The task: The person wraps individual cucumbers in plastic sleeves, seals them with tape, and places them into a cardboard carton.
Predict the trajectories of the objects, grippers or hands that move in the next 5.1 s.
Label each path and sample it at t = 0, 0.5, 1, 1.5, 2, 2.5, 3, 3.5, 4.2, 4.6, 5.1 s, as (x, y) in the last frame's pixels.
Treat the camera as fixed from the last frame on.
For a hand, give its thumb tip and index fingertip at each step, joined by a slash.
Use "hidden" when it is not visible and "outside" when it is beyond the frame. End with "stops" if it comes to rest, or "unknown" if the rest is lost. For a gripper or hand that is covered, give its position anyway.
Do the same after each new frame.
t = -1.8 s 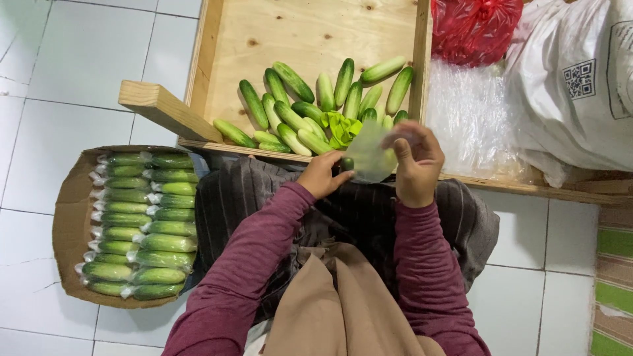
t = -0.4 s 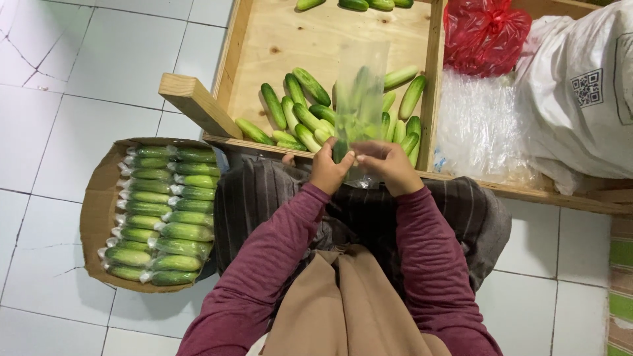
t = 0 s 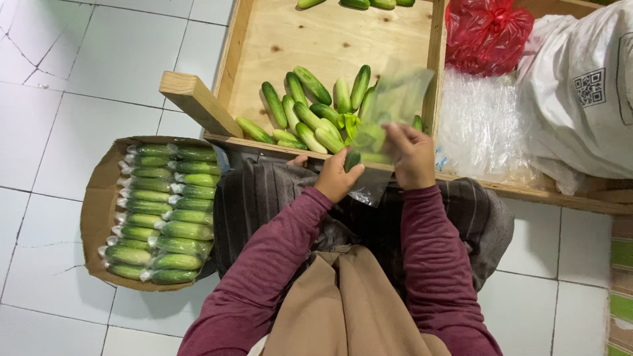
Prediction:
dark-tipped green cucumber: (351, 160) (356, 167) (351, 156) (338, 146) (338, 142) (339, 139) (341, 153) (337, 151) (337, 153) (339, 158) (345, 148)
clear plastic sleeve: (388, 129) (394, 141) (385, 128) (345, 95) (349, 94) (342, 90) (348, 92) (342, 100) (339, 97) (345, 98) (330, 94)
left hand: (365, 164)/(362, 155) (366, 176)/(361, 166) (360, 161)/(359, 154) (343, 132)/(343, 136) (343, 135)/(347, 132) (347, 135)/(350, 129) (340, 138)/(352, 137) (344, 138)/(344, 135) (340, 137)/(349, 133) (344, 145)/(357, 137) (341, 133)/(351, 120)
right hand: (391, 123)/(386, 126) (442, 106)/(437, 106) (455, 110)/(444, 103) (367, 139)/(362, 129) (348, 150)/(348, 130) (350, 149)/(350, 131) (344, 147)/(343, 127) (355, 149)/(354, 131) (342, 155)/(341, 136) (343, 154)/(340, 137) (342, 150)/(352, 128)

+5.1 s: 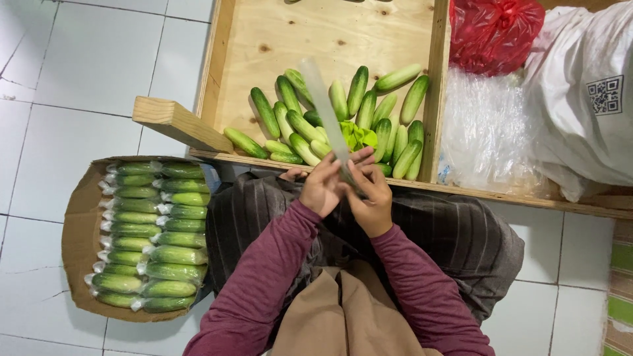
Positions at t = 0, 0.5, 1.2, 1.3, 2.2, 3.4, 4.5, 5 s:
dark-tipped green cucumber: (344, 178) (345, 161) (332, 201) (335, 209) (332, 222) (362, 172) hidden (366, 187)
clear plastic sleeve: (326, 119) (329, 119) (330, 153) (342, 158) (374, 184) (356, 168) (344, 163) (361, 177)
left hand: (339, 160)/(349, 145) (357, 168)/(348, 145) (308, 145)/(344, 143) (324, 150)/(349, 150) (379, 194)/(365, 206) (340, 153)/(339, 150) (349, 162)/(348, 167) (363, 174)/(357, 169)
right hand: (341, 180)/(352, 159) (347, 176)/(360, 153) (353, 175)/(350, 161) (373, 164)/(368, 150) (385, 161)/(383, 162) (345, 171)/(342, 168) (358, 167)/(353, 167) (367, 164)/(365, 163)

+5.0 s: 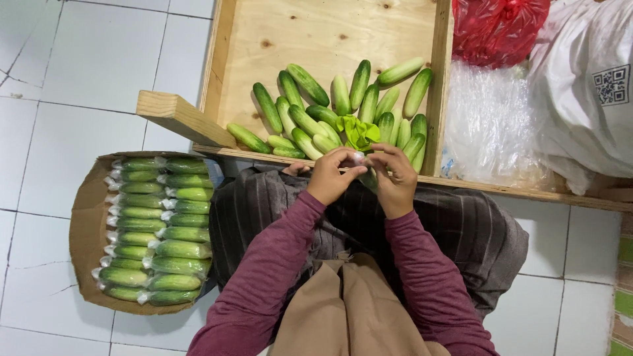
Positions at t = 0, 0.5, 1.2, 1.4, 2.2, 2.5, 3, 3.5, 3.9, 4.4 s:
dark-tipped green cucumber: (368, 180) (366, 184) (359, 176) (351, 185) (353, 187) (353, 190) (352, 173) (316, 195) (168, 241) (125, 270)
clear plastic sleeve: (363, 170) (364, 172) (356, 168) (351, 176) (356, 181) (357, 181) (349, 168) (313, 190) (162, 238) (121, 270)
left hand: (365, 168)/(359, 163) (365, 172)/(360, 169) (352, 158)/(350, 151) (346, 154)/(345, 146) (368, 164)/(367, 155) (370, 163)/(365, 151) (343, 148)/(332, 143) (298, 173)/(289, 163) (161, 232)/(159, 231) (124, 271)/(117, 279)
right hand: (369, 157)/(367, 156) (364, 163)/(359, 155) (358, 159)/(355, 154) (352, 159)/(350, 152) (374, 153)/(369, 153) (377, 154)/(374, 151) (360, 164)/(356, 159) (325, 200)/(320, 175) (167, 254)/(169, 230) (133, 265)/(129, 255)

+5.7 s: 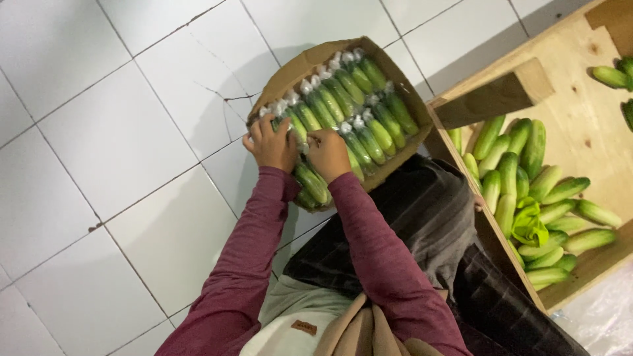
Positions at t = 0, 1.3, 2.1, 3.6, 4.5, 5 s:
lime green cloth: (529, 222) (529, 222) (535, 256) (590, 326) (619, 325) (601, 283)
pale green cucumber: (544, 244) (544, 244) (544, 244) (544, 247) (590, 269) (589, 262)
left hand: (290, 131)/(288, 123) (512, 241)/(518, 237) (552, 251)/(547, 251) (555, 263)/(564, 260) (598, 270)/(589, 253) (545, 244)/(553, 248)
right hand: (308, 140)/(307, 135) (519, 260)/(521, 256) (534, 264)/(564, 271) (598, 324)/(607, 343) (629, 322)/outside (629, 319)/(627, 276)

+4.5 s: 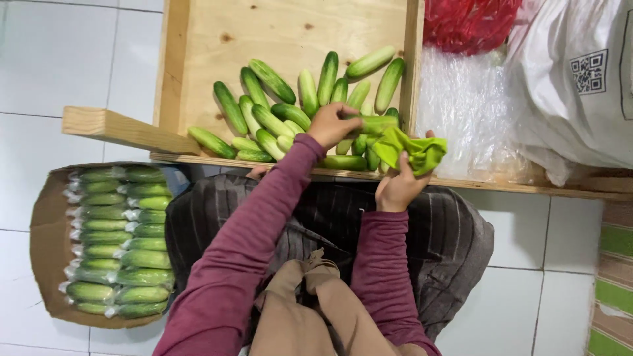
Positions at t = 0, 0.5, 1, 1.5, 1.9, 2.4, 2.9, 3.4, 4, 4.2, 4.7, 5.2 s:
lime green cloth: (408, 151) (313, 169) (337, 165) (312, 174) (314, 172) (345, 159) (306, 176) (317, 173) (335, 169) (302, 181) (311, 180) (346, 168)
pale green cucumber: (372, 125) (322, 146) (329, 185) (318, 164) (315, 164) (324, 180) (306, 147) (319, 156) (327, 176) (301, 151) (308, 153) (327, 184)
left hand: (366, 125)/(358, 115) (314, 151)/(323, 146) (334, 167)/(340, 170) (316, 145)/(330, 151) (314, 139)/(327, 148) (332, 153)/(333, 159) (302, 132)/(312, 134) (319, 143)/(327, 139) (329, 152)/(334, 152) (301, 131)/(311, 130) (297, 134)/(308, 135) (337, 159)/(340, 157)
right hand: (400, 149)/(430, 134) (317, 193)/(310, 150) (343, 161)/(338, 145) (313, 176)/(309, 159) (315, 175)/(319, 151) (338, 161)/(345, 144) (300, 181)/(301, 165) (313, 172)/(316, 162) (335, 166)/(334, 160) (299, 185)/(297, 176) (310, 178)/(309, 172) (345, 162)/(348, 156)

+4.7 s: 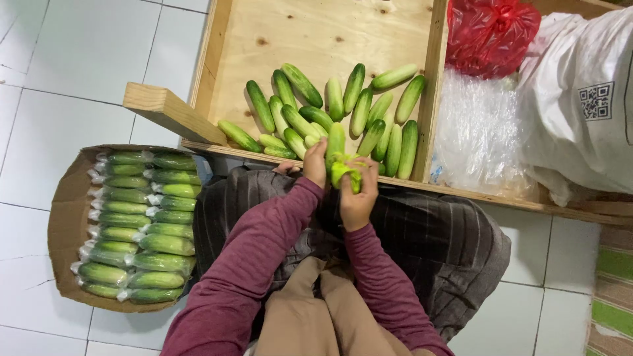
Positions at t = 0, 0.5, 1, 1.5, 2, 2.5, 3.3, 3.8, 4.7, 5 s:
lime green cloth: (346, 172) (376, 165) (378, 161) (342, 166) (370, 156) (331, 168) (359, 162) (347, 163) (368, 160) (332, 170)
pale green cucumber: (336, 150) (354, 181) (354, 180) (337, 154) (350, 182) (325, 149) (341, 171) (340, 163) (341, 169) (324, 149)
left hand: (322, 135)/(331, 137) (363, 159)/(365, 158) (364, 168)/(367, 165) (328, 141)/(329, 140) (354, 158)/(355, 156) (311, 133)/(314, 132) (341, 148)/(344, 151) (336, 141)/(339, 143) (343, 144)/(349, 149) (309, 133)/(312, 134)
right hand: (346, 170)/(345, 164) (377, 159)/(380, 154) (374, 159)/(377, 155) (337, 170)/(339, 151) (370, 157)/(371, 142) (320, 178)/(323, 155) (352, 165)/(358, 148) (343, 166)/(349, 148) (360, 161)/(366, 149) (327, 179)/(325, 159)

